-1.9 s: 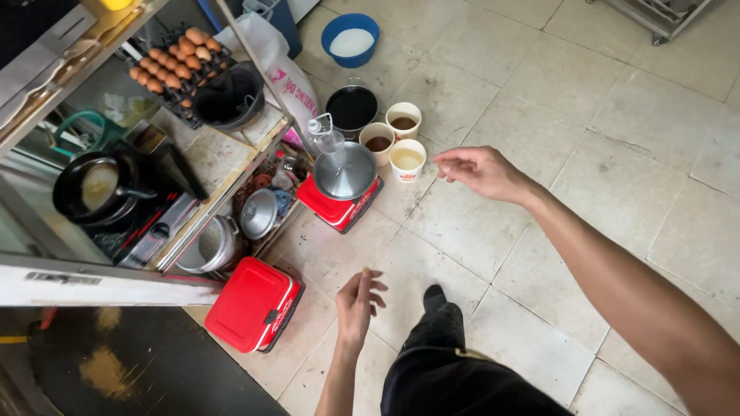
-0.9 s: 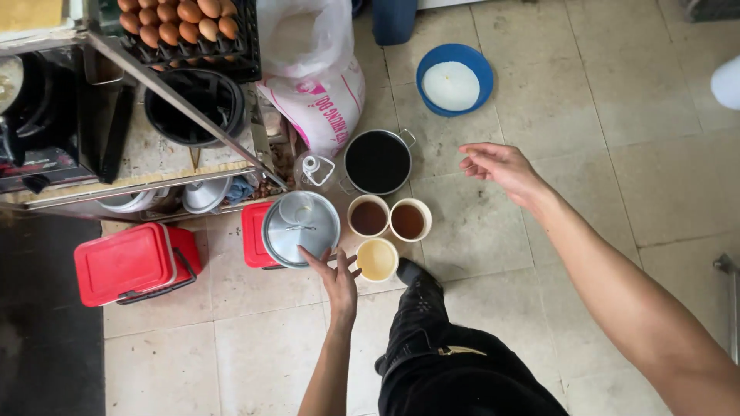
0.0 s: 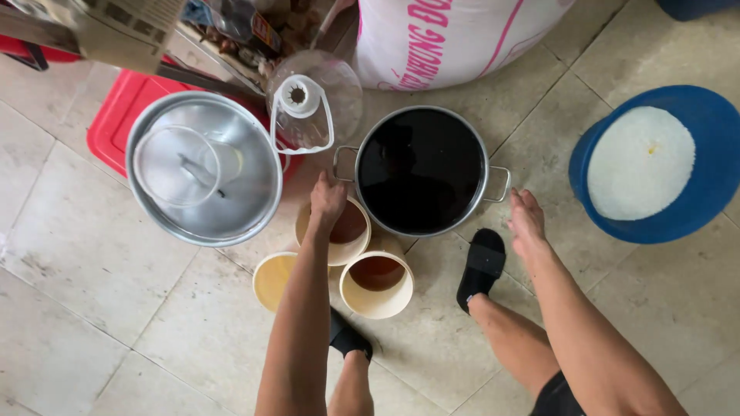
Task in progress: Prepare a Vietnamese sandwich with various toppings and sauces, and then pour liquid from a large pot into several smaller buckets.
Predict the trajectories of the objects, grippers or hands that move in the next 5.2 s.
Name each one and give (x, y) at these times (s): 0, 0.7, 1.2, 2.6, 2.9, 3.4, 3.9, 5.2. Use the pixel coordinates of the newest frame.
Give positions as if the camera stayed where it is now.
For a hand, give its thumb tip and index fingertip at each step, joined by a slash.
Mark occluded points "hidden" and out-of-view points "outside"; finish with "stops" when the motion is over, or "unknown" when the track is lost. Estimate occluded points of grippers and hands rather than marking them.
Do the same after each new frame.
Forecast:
large steel two-handled pot: (420, 171) (427, 167) (444, 194) (314, 395) (300, 402) (305, 414) (406, 371) (443, 220)
left hand: (338, 188)/(332, 177) (353, 169)/(350, 173) (357, 209)/(360, 208) outside outside outside (362, 398)/(367, 401) (440, 284)/(432, 280)
right hand: (510, 185)/(522, 188) (524, 158)/(514, 167) (570, 158)/(562, 166) (385, 265)/(387, 273) (370, 271)/(372, 279) (393, 285)/(393, 297) (526, 249)/(522, 264) (478, 119)/(484, 130)

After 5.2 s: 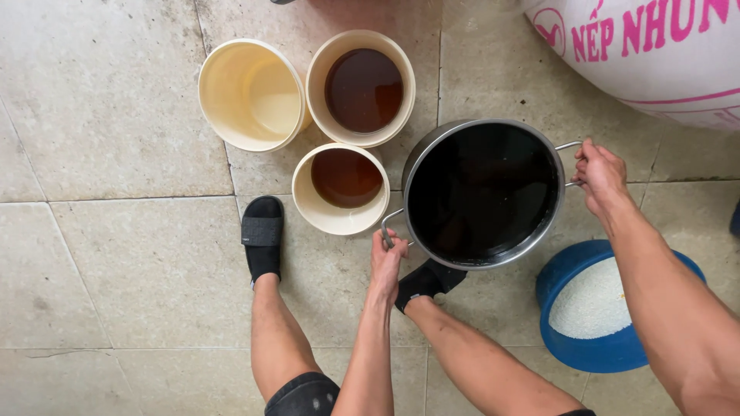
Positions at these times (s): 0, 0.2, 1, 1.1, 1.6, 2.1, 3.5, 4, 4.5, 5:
large steel two-handled pot: (483, 194) (486, 196) (462, 266) (436, 265) (295, 232) (257, 209) (248, 209) (249, 210) (249, 218) (253, 221)
left hand: (404, 247)/(397, 236) (404, 246)/(396, 235) (311, 301)/(314, 299) (281, 298)/(285, 299) (154, 272)/(160, 274) (130, 251)/(136, 248) (117, 235)/(122, 247) (120, 237)/(124, 249) (113, 239)/(124, 248) (119, 242)/(130, 250)
right hand: (587, 141)/(579, 157) (589, 137)/(581, 153) (653, 209)/(632, 231) (629, 211)/(609, 233) (464, 174)/(451, 191) (412, 139)/(399, 159) (406, 136)/(394, 157) (407, 139)/(396, 160) (410, 148)/(399, 170) (413, 153)/(403, 176)

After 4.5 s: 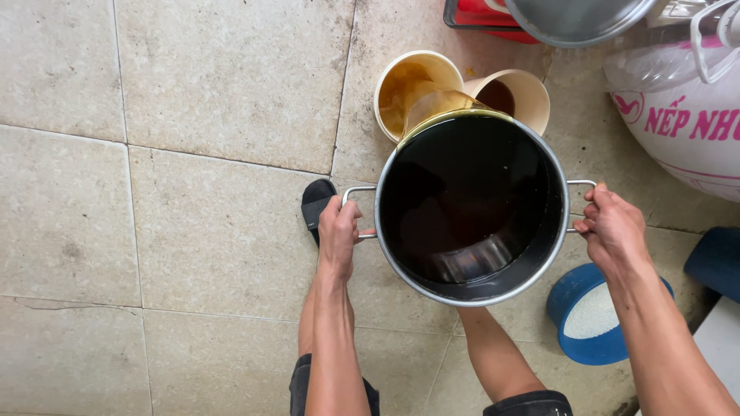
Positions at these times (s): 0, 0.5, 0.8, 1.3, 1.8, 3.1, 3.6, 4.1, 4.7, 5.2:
large steel two-handled pot: (472, 208) (474, 211) (472, 214) (474, 217) (476, 215) (486, 220) (495, 222) (499, 224) (500, 217) (506, 204)
left hand: (351, 206)/(357, 215) (353, 209)/(358, 217) (353, 210)/(358, 218) (353, 211)/(358, 219) (354, 213)/(357, 220) (360, 215)/(361, 221) (365, 214)/(365, 222) (370, 217)/(372, 220) (370, 217)/(372, 219) (372, 222)/(376, 213)
right hand: (602, 181)/(588, 194) (603, 185)/(591, 199) (603, 186)/(590, 200) (603, 186)/(592, 201) (607, 180)/(593, 198) (622, 178)/(606, 198) (633, 177)/(615, 200) (639, 176)/(621, 200) (641, 172)/(623, 196) (655, 171)/(634, 191)

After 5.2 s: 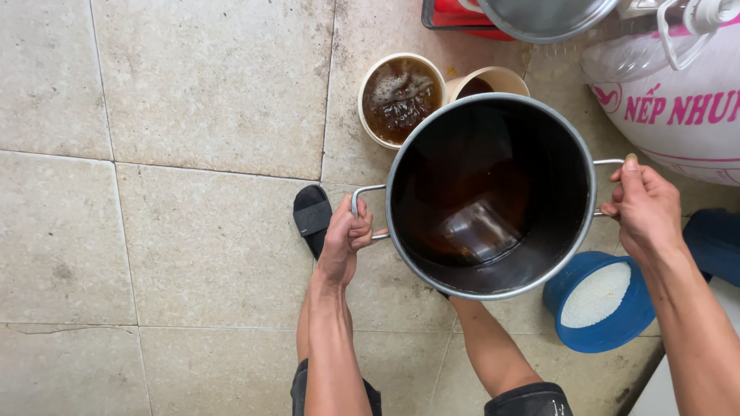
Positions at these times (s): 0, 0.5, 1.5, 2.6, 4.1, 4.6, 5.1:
large steel two-handled pot: (490, 196) (539, 203) (577, 212) (579, 222) stops
left hand: (360, 223)/(362, 213) (412, 227)/(418, 210) (457, 220)/(460, 220) (459, 228)/(462, 224) stops
right hand: (632, 156)/(614, 177) (678, 176)/(658, 195) (696, 160)/(681, 184) (697, 168)/(682, 194) (705, 171)/(691, 196) stops

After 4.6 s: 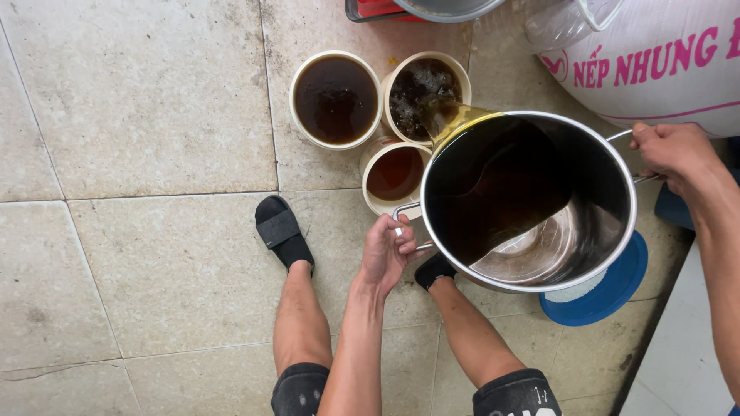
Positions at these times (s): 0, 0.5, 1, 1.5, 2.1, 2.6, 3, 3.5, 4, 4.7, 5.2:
large steel two-handled pot: (527, 202) (527, 201) (521, 196) (506, 236) (457, 281) (452, 280) (452, 281) (452, 283) stops
left hand: (396, 222)/(403, 218) (395, 222)/(402, 218) (396, 224)/(398, 213) (378, 239)/(382, 238) (340, 268)/(346, 270) (339, 263)/(348, 263) (341, 262)/(352, 261) (343, 264)/(352, 263) (343, 263)/(352, 264) stops
right hand: (645, 126)/(638, 153) (648, 125)/(639, 154) (653, 142)/(637, 168) (639, 213)/(620, 227) (573, 247)/(558, 265) (557, 243)/(546, 263) (554, 244)/(545, 262) (553, 241)/(546, 257) (551, 247)/(551, 255) (559, 241)/(560, 261) (563, 227)/(567, 260)

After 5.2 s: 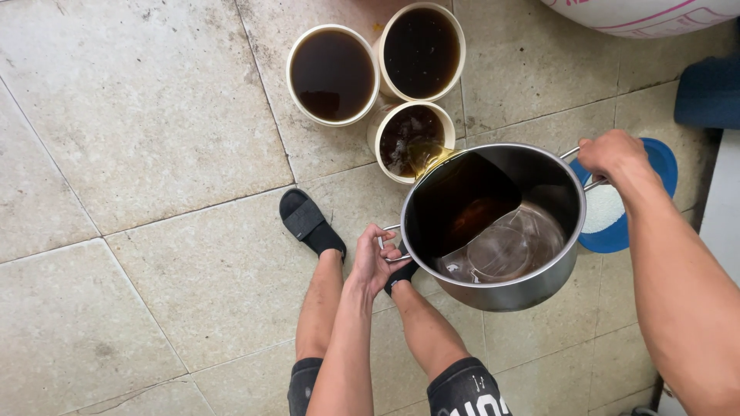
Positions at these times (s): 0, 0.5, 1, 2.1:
large steel two-handled pot: (493, 225) (495, 222) (494, 215) (526, 212)
left hand: (380, 231)/(388, 234) (380, 229)/(389, 233) (380, 227)/(388, 232) (449, 242)/(445, 231)
right hand: (586, 145)/(596, 176) (590, 141)/(597, 161) (586, 128)/(596, 153) (615, 179)/(601, 192)

